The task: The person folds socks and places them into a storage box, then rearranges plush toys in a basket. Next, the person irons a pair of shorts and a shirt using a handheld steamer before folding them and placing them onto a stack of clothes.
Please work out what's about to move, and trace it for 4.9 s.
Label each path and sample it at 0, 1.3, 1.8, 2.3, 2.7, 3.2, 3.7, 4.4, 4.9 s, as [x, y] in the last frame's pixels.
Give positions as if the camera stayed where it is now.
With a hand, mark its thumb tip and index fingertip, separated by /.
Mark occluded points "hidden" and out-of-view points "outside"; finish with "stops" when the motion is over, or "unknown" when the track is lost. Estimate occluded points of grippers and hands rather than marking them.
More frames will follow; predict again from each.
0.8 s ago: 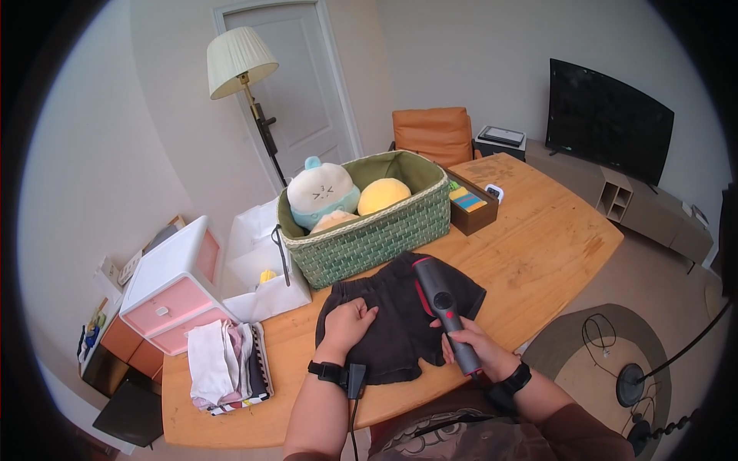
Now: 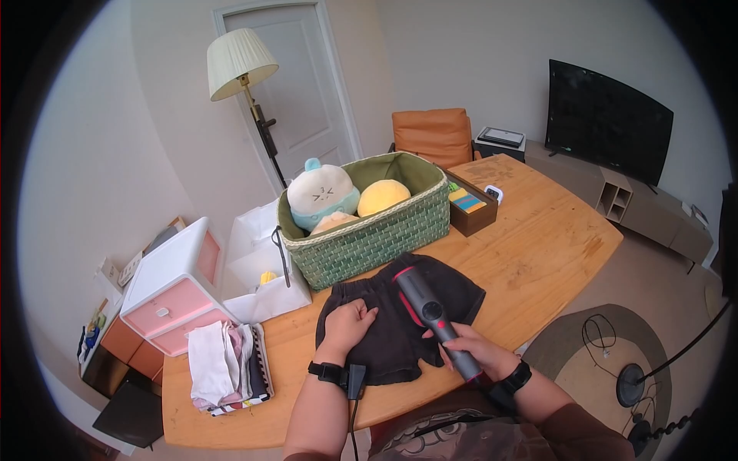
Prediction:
gray and red handheld steamer: [434, 316] [444, 307] [437, 313] [451, 305] [441, 311] [439, 312] [455, 302] [439, 309] [437, 289]
right hand: [444, 344]/[427, 335] [450, 333]/[432, 325] [449, 338]/[430, 331] [453, 327]/[436, 318] [451, 334]/[432, 326] [447, 339]/[428, 330] [457, 323]/[441, 313] [450, 338]/[452, 326] [464, 293]/[445, 268]

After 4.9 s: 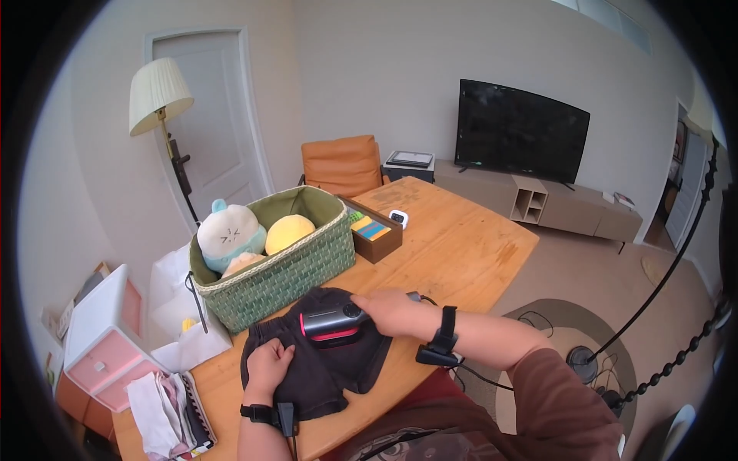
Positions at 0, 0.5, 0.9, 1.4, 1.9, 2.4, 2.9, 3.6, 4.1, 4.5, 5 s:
gray and red handheld steamer: [349, 319] [354, 318] [357, 324] [358, 324] [362, 326] [363, 327] [364, 327] [368, 333] stops
right hand: [376, 319]/[354, 298] [308, 340]/[320, 313] [317, 353]/[327, 325] [315, 351]/[326, 325] [318, 352]/[330, 326] [319, 354]/[330, 327] [320, 355]/[333, 329] [325, 360]/[337, 333] stops

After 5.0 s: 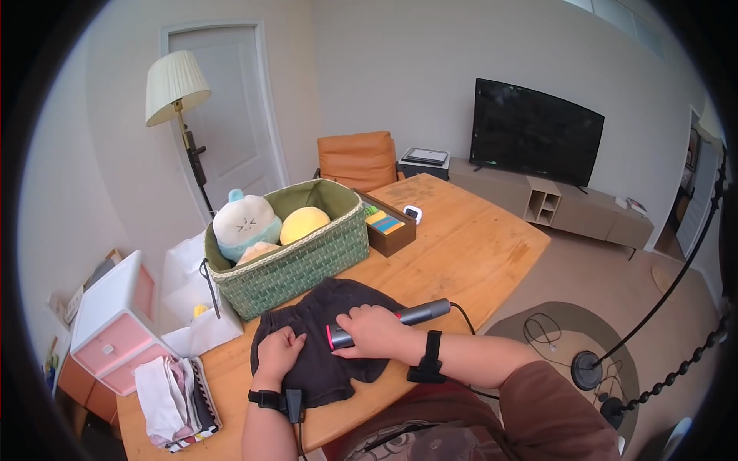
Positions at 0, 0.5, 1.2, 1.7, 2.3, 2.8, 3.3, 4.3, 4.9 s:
gray and red handheld steamer: [381, 326] [395, 335] [405, 344] [415, 350] [460, 276] [450, 252] [447, 248] stops
black shorts: [324, 342] [324, 342] [324, 342] [324, 342] [324, 342] [324, 342] [324, 342] [326, 340] [335, 329]
right hand: [338, 352]/[351, 326] [351, 365]/[362, 338] [367, 377]/[373, 347] [385, 384]/[386, 355] [424, 286]/[438, 264] [417, 260]/[432, 242] [416, 256]/[429, 237] [388, 303]/[398, 301] [366, 250]/[356, 248]

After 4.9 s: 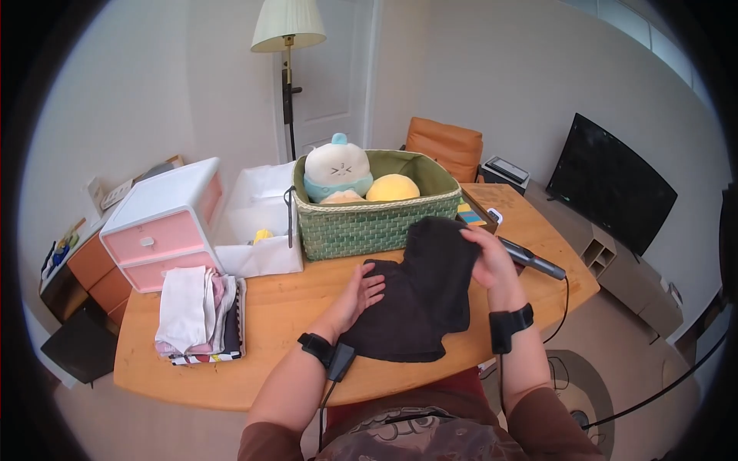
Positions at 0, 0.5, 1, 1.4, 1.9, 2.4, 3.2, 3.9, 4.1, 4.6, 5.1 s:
gray and red handheld steamer: [522, 257] [522, 257] [522, 257] [522, 257] [524, 259] [523, 265] [493, 262] [443, 293] [441, 293] [426, 279] [412, 267]
black shorts: [415, 294] [390, 305] [382, 306] [395, 308] [395, 308] [410, 307] [427, 312] [416, 321] [413, 320] [405, 316] [390, 299]
left hand: [357, 265]/[374, 266] [360, 269]/[368, 265] [358, 269]/[351, 256] [387, 315]/[382, 282] [386, 315]/[380, 282] [384, 301]/[370, 286] [384, 299]/[375, 274] [378, 289]/[369, 285] [377, 294]/[366, 286] [377, 294]/[367, 278] [362, 285]/[354, 271]
right hand: [464, 232]/[454, 227] [337, 370]/[335, 332] [383, 335]/[390, 296] [383, 335]/[390, 298] [500, 264]/[519, 239] [510, 270]/[527, 260] [480, 269]/[496, 251] [425, 307]/[430, 273] [413, 307]/[425, 273] [386, 290]/[408, 267] [368, 276]/[391, 255]

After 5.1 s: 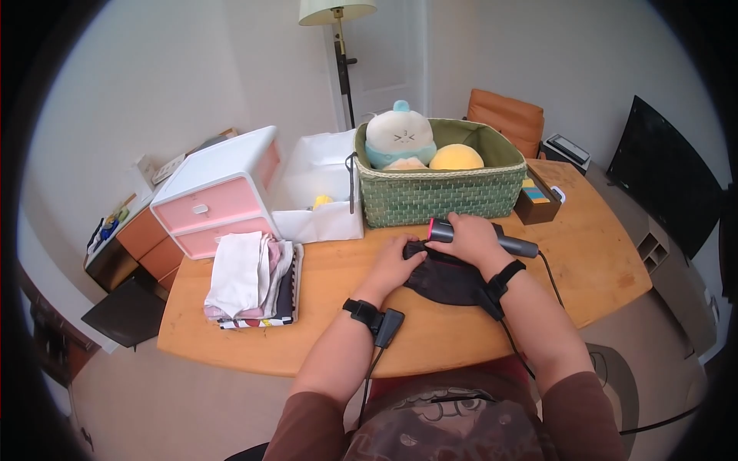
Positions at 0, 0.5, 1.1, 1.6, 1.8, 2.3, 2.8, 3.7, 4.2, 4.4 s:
gray and red handheld steamer: [475, 240] [476, 249] [478, 250] [481, 247] [483, 250] [482, 246] [486, 252] [504, 247] [504, 237] [507, 237]
right hand: [429, 247]/[453, 226] [434, 258]/[458, 235] [434, 257]/[459, 234] [432, 253]/[457, 234] [433, 256]/[458, 237] [431, 249]/[457, 232] [435, 258]/[460, 240] [453, 263]/[474, 240] [451, 247]/[472, 224] [459, 248]/[477, 220]

